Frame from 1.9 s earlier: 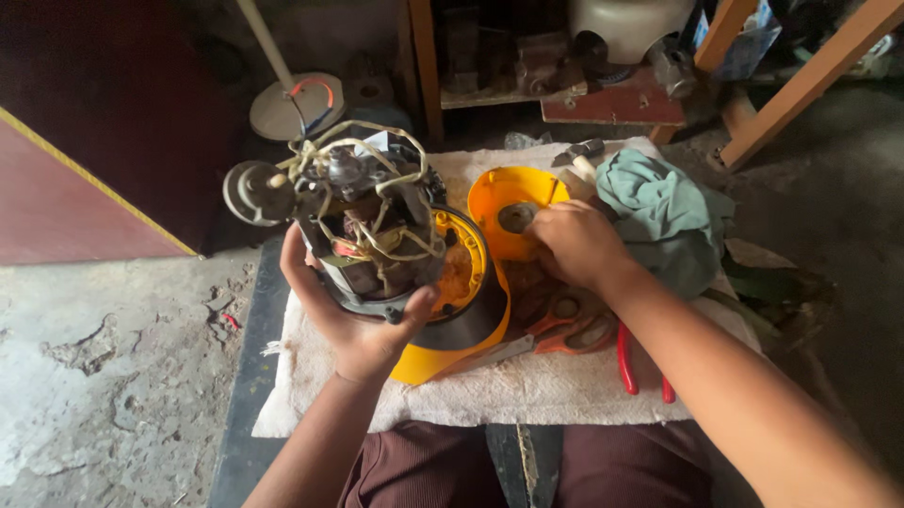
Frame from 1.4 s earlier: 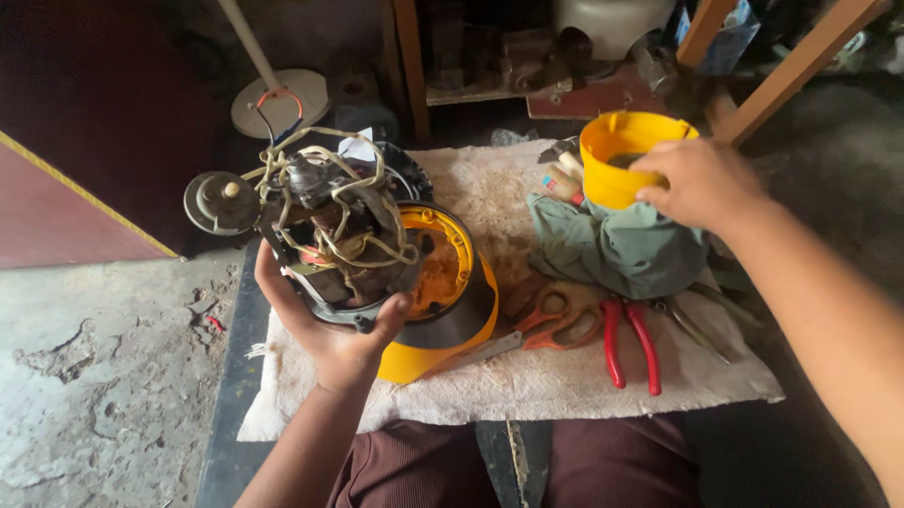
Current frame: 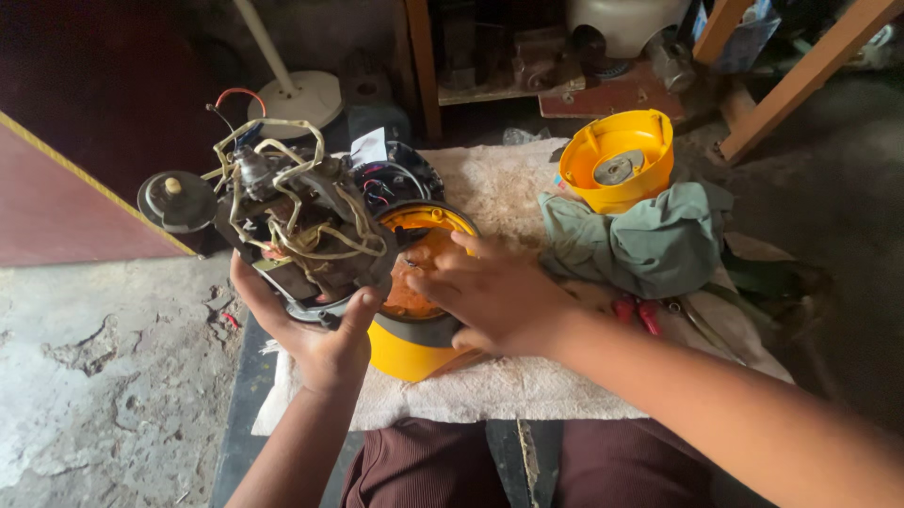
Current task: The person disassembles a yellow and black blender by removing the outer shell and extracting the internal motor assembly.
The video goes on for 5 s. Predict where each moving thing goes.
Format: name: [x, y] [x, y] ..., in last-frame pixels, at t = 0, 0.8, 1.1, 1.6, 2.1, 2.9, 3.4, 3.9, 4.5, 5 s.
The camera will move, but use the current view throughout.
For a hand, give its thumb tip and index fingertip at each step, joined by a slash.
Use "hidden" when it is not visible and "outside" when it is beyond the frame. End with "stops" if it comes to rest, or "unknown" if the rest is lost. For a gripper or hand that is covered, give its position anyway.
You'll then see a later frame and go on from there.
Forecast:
metal blender motor with wires: [304, 233] [392, 188] [416, 175] [467, 144] [469, 175] [517, 189] [528, 201] stops
yellow and black blender housing: [421, 299] [520, 232] [530, 235] [545, 235] stops
round yellow blender cover: [617, 161] [617, 161] [617, 161] [638, 164] stops
left hand: [372, 297]/[247, 248] [434, 253]/[342, 168] [446, 246]/[364, 155] [471, 215]/[429, 136] [449, 225]/[445, 144] [525, 196]/[520, 159] [525, 214]/[521, 181] [549, 204]/[553, 145] [568, 197]/[539, 162] [575, 201]/[533, 165]
right hand: [459, 343]/[408, 277] [535, 270]/[520, 222] [565, 219]/[571, 182] [622, 224]/[627, 190] stops

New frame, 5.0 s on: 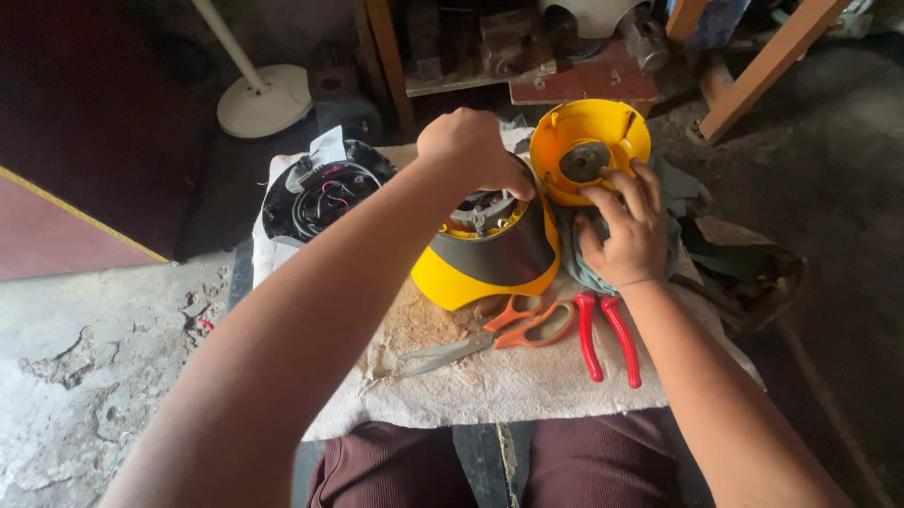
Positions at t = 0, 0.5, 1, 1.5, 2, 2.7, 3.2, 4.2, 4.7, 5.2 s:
metal blender motor with wires: [484, 207] [490, 187] [487, 188] [482, 194] [484, 195] [476, 192] [476, 189] [476, 190] [473, 191] [469, 183]
left hand: [525, 200]/[484, 163] [517, 210]/[467, 131] [521, 190]/[457, 127] [517, 179]/[450, 135] [526, 176]/[457, 136] [500, 187]/[458, 156] [510, 161]/[451, 132] [502, 175]/[456, 156] [501, 184]/[450, 146] [461, 182]/[425, 143]

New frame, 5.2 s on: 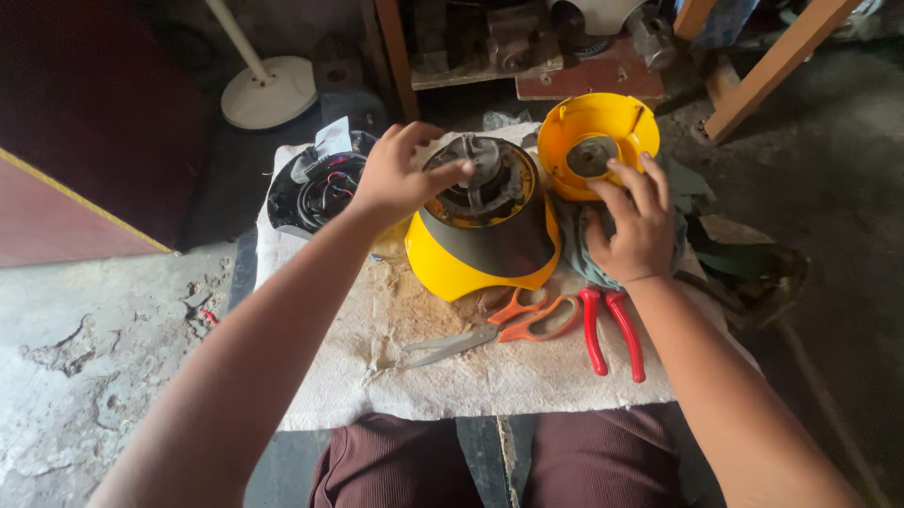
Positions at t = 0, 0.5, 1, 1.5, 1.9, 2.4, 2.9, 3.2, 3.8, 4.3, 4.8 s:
metal blender motor with wires: [477, 176] [475, 177] [462, 181] [460, 182] [468, 178] stops
round yellow blender cover: [597, 147] [578, 147] stops
left hand: [470, 174]/[434, 135] [485, 249]/[442, 147] [481, 251]/[419, 146] [477, 250]/[424, 156] stops
right hand: [595, 213]/[594, 183] [583, 200]/[579, 168] [445, 205]/[459, 136] [452, 205]/[435, 144] [486, 194]/[441, 142] [486, 203]/[440, 154] [477, 204]/[439, 155] [480, 194]/[440, 149] [483, 196]/[440, 155] [483, 199]/[440, 155] [474, 200]/[440, 149]

